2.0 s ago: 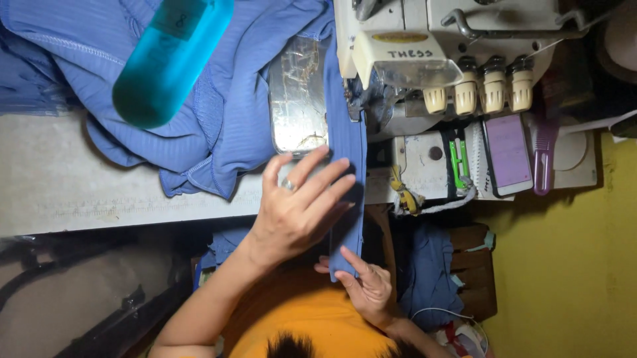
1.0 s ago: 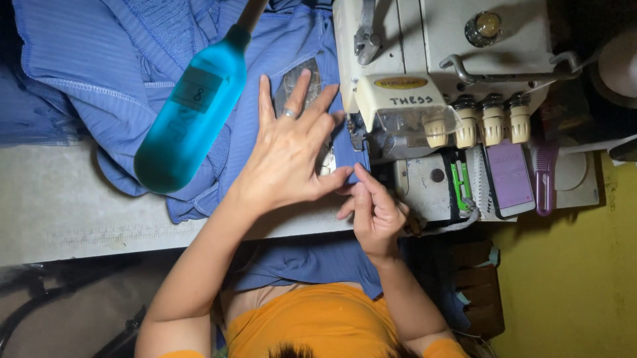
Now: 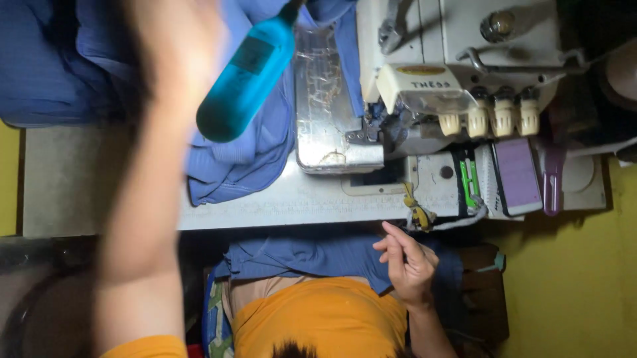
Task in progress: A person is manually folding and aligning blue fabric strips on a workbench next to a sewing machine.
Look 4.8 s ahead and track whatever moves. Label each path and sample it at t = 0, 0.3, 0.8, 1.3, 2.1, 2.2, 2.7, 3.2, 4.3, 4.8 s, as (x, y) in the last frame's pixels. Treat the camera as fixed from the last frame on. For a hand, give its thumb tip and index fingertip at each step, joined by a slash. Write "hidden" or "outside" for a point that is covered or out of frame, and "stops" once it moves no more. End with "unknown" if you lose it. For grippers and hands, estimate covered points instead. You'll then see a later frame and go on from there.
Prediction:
blue fabric piece with long strap: (343, 45) (324, 56) stops
blue fabric piece with long strap: (309, 257) (309, 257) (334, 256) (333, 263) (399, 260) (405, 261) (407, 257) (370, 210) (381, 177) (356, 203)
left hand: (262, 10)/(245, 23) (321, 151)/(312, 152) (368, 283)/(365, 272) (374, 296)/(375, 294) (319, 234)/(324, 227) (321, 240)/(326, 233) (338, 279)/(342, 264) (357, 196)/(352, 156) (386, 200)/(396, 197) (383, 165)/(371, 161)
right hand: (393, 240)/(387, 226) (401, 238)/(394, 227) (392, 280)/(392, 269) (373, 311)/(368, 269) (548, 311)/(544, 305) (581, 308)/(576, 303) (522, 224)/(520, 223) (398, 201)/(400, 186) (382, 203)/(388, 194) (352, 196)/(363, 184)

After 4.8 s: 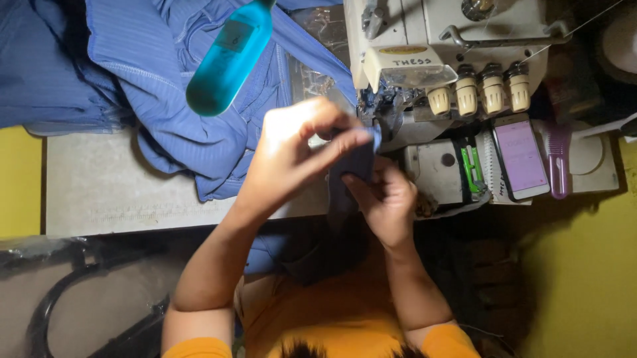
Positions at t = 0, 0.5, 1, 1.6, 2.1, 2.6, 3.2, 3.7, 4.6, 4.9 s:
blue fabric piece with long strap: (348, 184) (342, 183) (340, 179) (344, 189) (349, 221) (360, 217) (362, 197) (359, 171) (360, 149) (362, 166)
left hand: (364, 137)/(355, 136) (341, 83)/(335, 91) (341, 62)/(334, 70) (351, 81)/(338, 85) (358, 155)/(362, 143) (366, 153)/(372, 119) (363, 148)/(356, 109) (350, 94)/(341, 49) (308, 17)/(303, 15) (322, 182)/(318, 186)
right hand: (347, 179)/(356, 168) (342, 235)/(362, 204) (333, 229)/(349, 236) (351, 263)/(355, 246) (343, 295)/(349, 297) (360, 278)/(352, 270) (355, 279)/(374, 285) (356, 232)/(372, 246) (362, 174)/(354, 177) (363, 215)/(372, 226)

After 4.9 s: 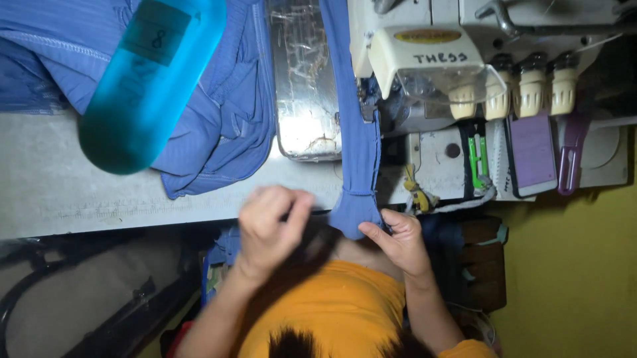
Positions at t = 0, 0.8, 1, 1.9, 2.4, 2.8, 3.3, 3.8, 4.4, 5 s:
blue fabric piece with long strap: (358, 164) (356, 172) (358, 174) (357, 173) (357, 184) (355, 167) (302, 140) (294, 115) (322, 142) (291, 133)
left hand: (310, 192)/(305, 196) (350, 224)/(351, 225) (359, 228)/(354, 230) (365, 232)/(349, 244) (326, 240)/(324, 216) (308, 190)/(320, 176) (293, 96)/(299, 91) (247, 63)/(244, 67) (292, 96)/(291, 91) (337, 189)/(329, 187)
right hand: (357, 222)/(367, 233) (376, 242)/(383, 228) (397, 235)/(404, 221) (391, 237)/(390, 241) (394, 246)/(404, 245) (393, 210)/(405, 203) (378, 146)/(366, 144) (379, 155)/(362, 146) (338, 175)/(334, 166) (376, 178)/(336, 194)

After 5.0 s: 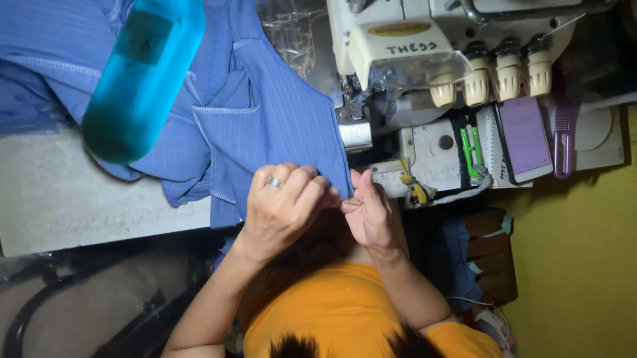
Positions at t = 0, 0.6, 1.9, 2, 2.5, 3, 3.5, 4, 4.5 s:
blue fabric piece with long strap: (284, 134) (282, 136) (277, 157) stops
blue fabric panel with stitched band: hidden hidden (472, 226) (456, 231) (452, 284) (305, 198) (257, 199) (295, 255) (326, 242)
small ribbed blue fabric piece: hidden hidden hidden hidden hidden hidden (430, 250) (379, 247) (388, 243)
right hand: (368, 171)/(331, 191) (381, 171)/(320, 183) (435, 228)/(434, 228) (441, 242)/(447, 241) (442, 269)/(441, 261) (424, 281)/(421, 283) (425, 236)/(419, 227) (386, 262)/(387, 258) (472, 218)/(469, 210)

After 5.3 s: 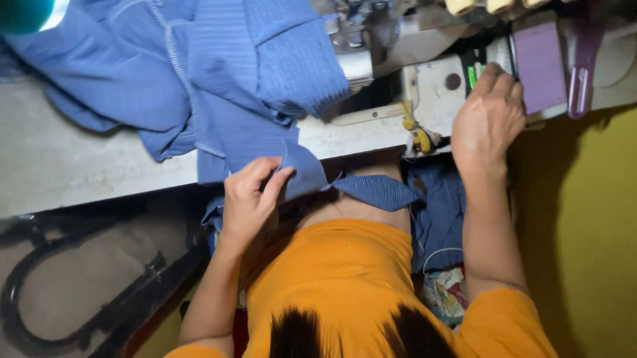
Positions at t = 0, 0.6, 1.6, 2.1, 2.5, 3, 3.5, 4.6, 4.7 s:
blue fabric piece with long strap: (249, 85) (249, 85) (249, 85) (249, 85) (249, 85) (249, 85) (249, 85) (274, 17) (293, 47)
blue fabric panel with stitched band: (299, 171) (286, 169) (300, 178) (354, 191) (211, 163) (57, 61) (25, 45) (54, 43) (54, 43)
green thread snips: (476, 74) (475, 118) (458, 108) (472, 100) stops
left hand: (289, 171)/(287, 171) (276, 154)/(285, 147) (291, 169)/(307, 162) (326, 232)/(332, 191) outside (318, 99)/(320, 73) (272, 101)/(304, 93) (271, 27)/(279, 26) (274, 6)/outside
right hand: (486, 85)/(496, 65) (482, 123)/(468, 112) (436, 122)/(457, 99) (395, 147)/(394, 150) (390, 101)/(389, 92) (322, 86)/(314, 88) (336, 73)/(304, 79) (315, 16)/(305, 12) (333, 37)/(306, 17)

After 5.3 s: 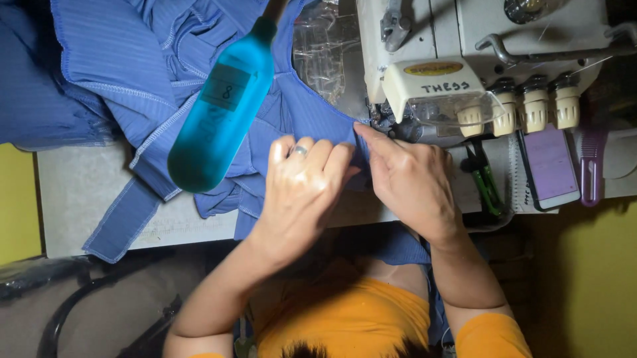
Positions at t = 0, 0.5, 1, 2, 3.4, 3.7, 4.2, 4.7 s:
blue fabric piece with long strap: (314, 124) (308, 104) (314, 108) (330, 142) (334, 125) (328, 140) (326, 137) (326, 135)
blue fabric panel with stitched band: (169, 154) (157, 148) (154, 150) (214, 153) (216, 154) (215, 150) stops
left hand: (354, 159)/(341, 158) (352, 169)/(363, 137) (371, 173)/(386, 138) (379, 214)/(378, 199) (370, 176)/(349, 160) (376, 219)/(376, 214) (376, 204)/(363, 206) (378, 199)/(370, 198)
right hand: (378, 147)/(356, 125) (363, 169)/(368, 159) (378, 202)/(381, 182) (383, 217)/(380, 188) (376, 222)/(374, 193) (383, 223)/(377, 194) (380, 220)/(376, 195) (380, 208)/(375, 199)

